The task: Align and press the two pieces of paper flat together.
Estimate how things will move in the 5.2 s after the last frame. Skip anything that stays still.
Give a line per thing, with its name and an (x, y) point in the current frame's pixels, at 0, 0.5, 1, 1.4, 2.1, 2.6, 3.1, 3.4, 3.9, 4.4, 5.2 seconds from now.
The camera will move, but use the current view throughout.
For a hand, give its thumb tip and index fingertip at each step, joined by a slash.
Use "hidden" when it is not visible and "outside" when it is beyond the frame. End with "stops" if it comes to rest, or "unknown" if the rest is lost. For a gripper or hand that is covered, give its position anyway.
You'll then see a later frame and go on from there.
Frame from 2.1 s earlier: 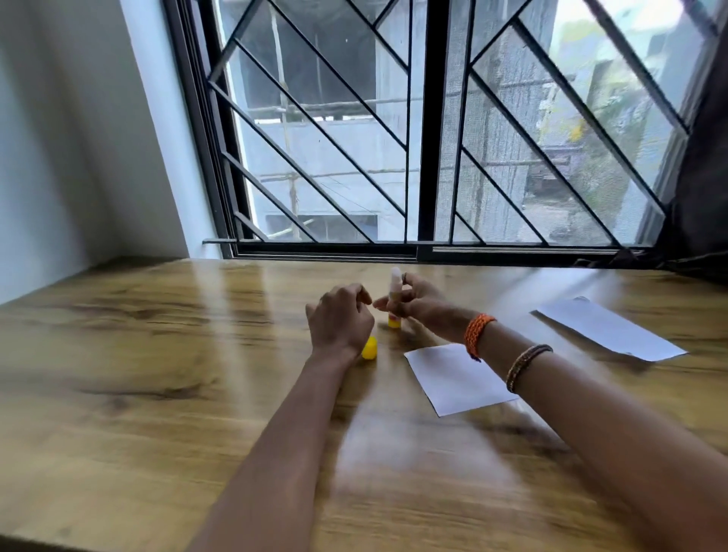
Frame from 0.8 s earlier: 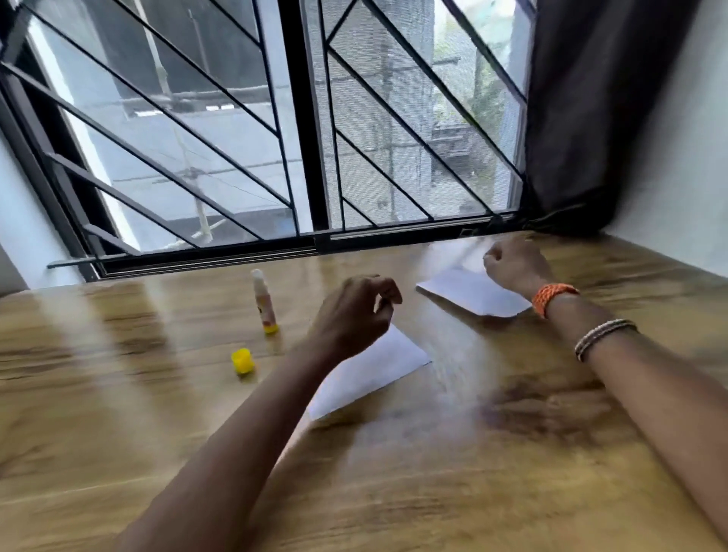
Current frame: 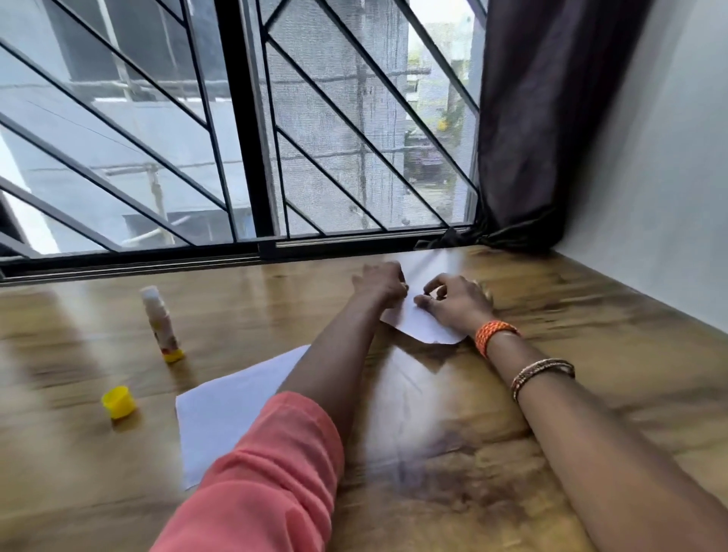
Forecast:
white paper sheet: (419, 315) (401, 298) (288, 298) (257, 359) (250, 397) (254, 402) (252, 407) stops
left hand: (404, 283)/(398, 278) (362, 249)/(366, 247) (209, 271)/(203, 259) (185, 332)/(174, 318) (191, 380)/(182, 367) (178, 382)/(187, 373) (170, 380)/(181, 376) (172, 383)/(183, 376) (200, 449)/(180, 402) (209, 465)/(190, 392) (234, 435)/(182, 400)
right hand: (415, 292)/(425, 289) (422, 280)/(435, 269) (333, 282)/(344, 293) (305, 310)/(316, 325) (299, 340)/(322, 355) (299, 345)/(323, 353) (296, 347)/(317, 353) (295, 346)/(317, 348) (294, 347)/(316, 349) (294, 347)/(316, 351) (293, 356)/(315, 334)

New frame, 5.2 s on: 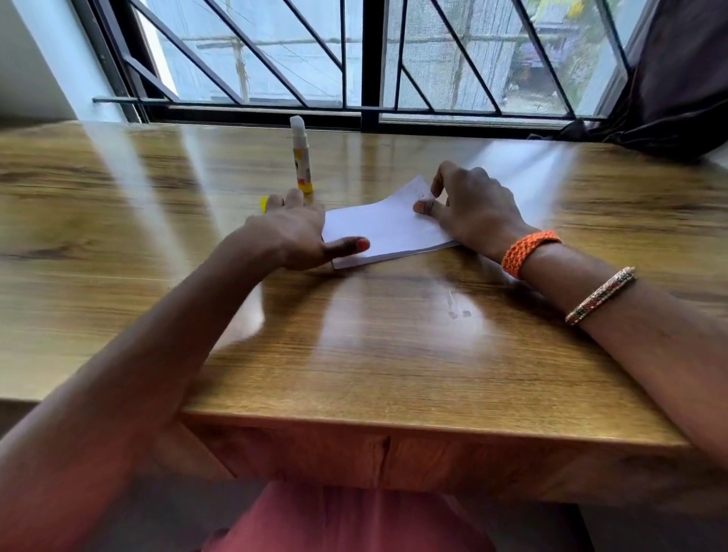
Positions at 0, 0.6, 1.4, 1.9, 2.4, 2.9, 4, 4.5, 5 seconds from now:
white paper sheet: (384, 228) (385, 228) (380, 229) (371, 234) (373, 228) (370, 231) (378, 228) (365, 235) (387, 225)
left hand: (366, 245)/(317, 219) (370, 256)/(317, 213) (371, 260)/(334, 209) (348, 250)/(327, 206) (350, 253)/(319, 204) (348, 251)/(324, 206) (346, 250)/(324, 205) (346, 254)/(318, 208) (342, 254)/(317, 209)
right hand: (413, 200)/(433, 186) (453, 190)/(454, 154) (434, 227)/(489, 175) (358, 203)/(353, 220) (342, 226)/(347, 200) (388, 226)/(408, 190) (383, 262)/(386, 239) (381, 211)/(391, 199) (327, 218)/(324, 203)

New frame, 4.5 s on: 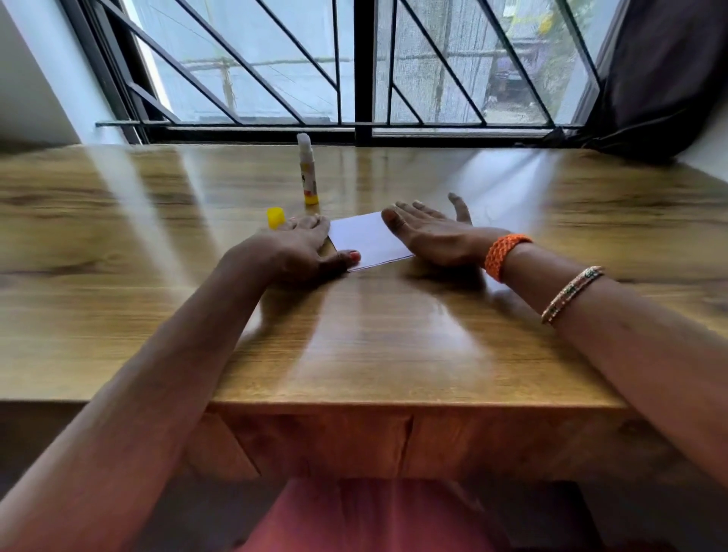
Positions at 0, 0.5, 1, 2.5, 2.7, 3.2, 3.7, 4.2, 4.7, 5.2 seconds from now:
white paper sheet: (370, 239) (391, 230) (377, 236) (394, 233) (397, 211) (384, 178) (388, 164) (393, 123) (473, 213) (531, 277)
white paper sheet: hidden hidden hidden (393, 240) (396, 219) (383, 185) (387, 172) (392, 127) (471, 218) (527, 281)
left hand: (354, 257)/(324, 216) (350, 258)/(323, 218) (352, 244)/(314, 243) (338, 182)/(337, 162) (334, 153)/(341, 125) (320, 124)/(330, 122) (303, 125)/(316, 118) (368, 158)/(369, 145) (431, 223)/(427, 208) (517, 287)/(519, 264)
right hand: (385, 216)/(392, 206) (336, 224)/(331, 211) (393, 220)/(411, 200) (349, 190)/(344, 195) (340, 164)/(346, 163) (383, 139)/(387, 138) (439, 107)/(443, 106) (416, 148)/(420, 145) (496, 178)/(530, 110) (542, 228)/(556, 158)

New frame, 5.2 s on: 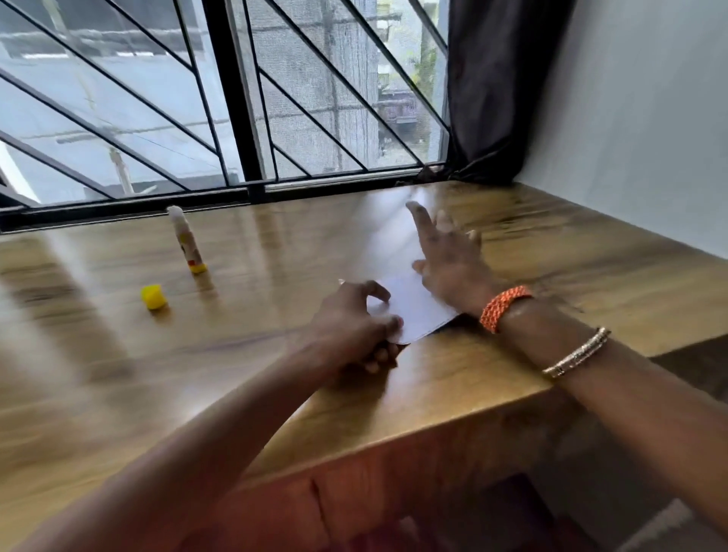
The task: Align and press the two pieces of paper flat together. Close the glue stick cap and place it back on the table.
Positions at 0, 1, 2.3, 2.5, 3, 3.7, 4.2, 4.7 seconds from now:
glue stick tube: (187, 240) (186, 237) (198, 188) (195, 181) (211, 198) (214, 194) (206, 199) (207, 194)
left hand: (399, 319)/(399, 297) (216, 262)/(201, 253) (230, 187)/(247, 201) (227, 182)/(244, 201) (231, 200)/(251, 207) (233, 201)/(253, 203) (230, 197)/(249, 213) (224, 190)/(244, 209)
right hand: (416, 259)/(411, 200) (280, 240)/(301, 229) (250, 216)/(241, 207) (260, 203)/(246, 200) (250, 207)/(245, 210) (246, 209)/(268, 211) (240, 224)/(256, 217) (238, 207)/(257, 213)

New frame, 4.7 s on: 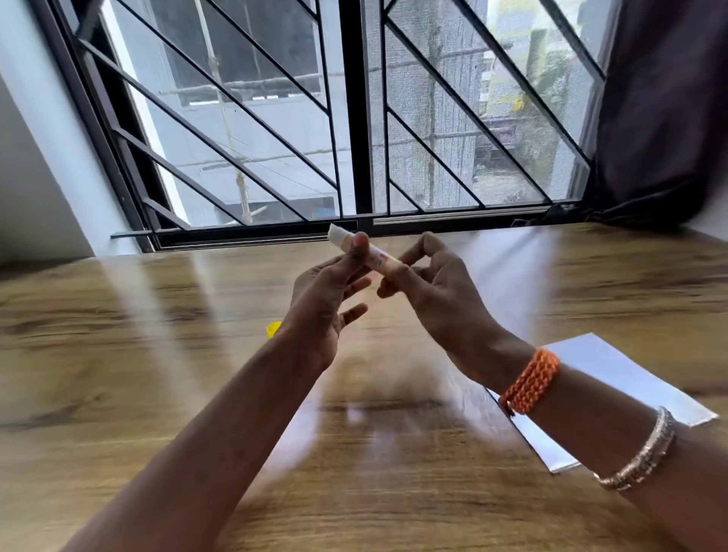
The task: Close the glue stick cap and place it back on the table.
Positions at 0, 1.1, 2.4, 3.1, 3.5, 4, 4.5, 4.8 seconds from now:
glue stick tube: (365, 252) (376, 243) (380, 252) (378, 262) (377, 254) (372, 262) stops
left hand: (363, 237)/(378, 256) (372, 246)/(389, 245) (383, 238)/(401, 260) (394, 259)/(399, 258) (377, 253)/(381, 254) (373, 247)/(385, 260) (386, 253)/(398, 249) (384, 246)/(397, 262)
right hand: (379, 257)/(399, 266) (394, 251)/(415, 254) (405, 272)/(405, 262) (392, 261)/(400, 278) (392, 274)/(408, 264) (389, 258)/(401, 277) (400, 254)/(400, 284) (384, 278)/(405, 271)

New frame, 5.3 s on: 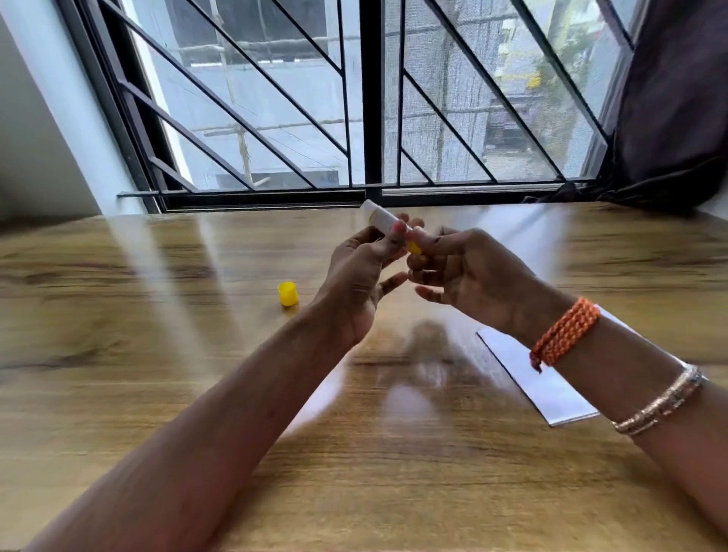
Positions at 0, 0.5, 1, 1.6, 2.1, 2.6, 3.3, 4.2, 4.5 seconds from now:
glue stick tube: (391, 226) (391, 215) (388, 225) (399, 215) (379, 222) (309, 221) (292, 230) (373, 256) (377, 260)
yellow glue cap: (288, 294) (288, 294) (288, 294) (288, 294) (288, 294) (298, 288) (313, 280) (413, 250) (408, 252)
left hand: (409, 223)/(419, 220) (398, 207)/(407, 223) (392, 197)/(414, 231) (408, 220)/(414, 215) (389, 211)/(396, 230) (320, 216)/(311, 226) (305, 236)/(297, 233) (372, 256)/(374, 252) (371, 257)/(373, 254)
right hand: (410, 234)/(425, 239) (400, 230)/(428, 224) (412, 237)/(413, 235) (425, 208)/(422, 224) (403, 222)/(419, 225) (325, 301)/(336, 282) (293, 287)/(312, 281) (392, 255)/(400, 251) (393, 261)/(389, 247)

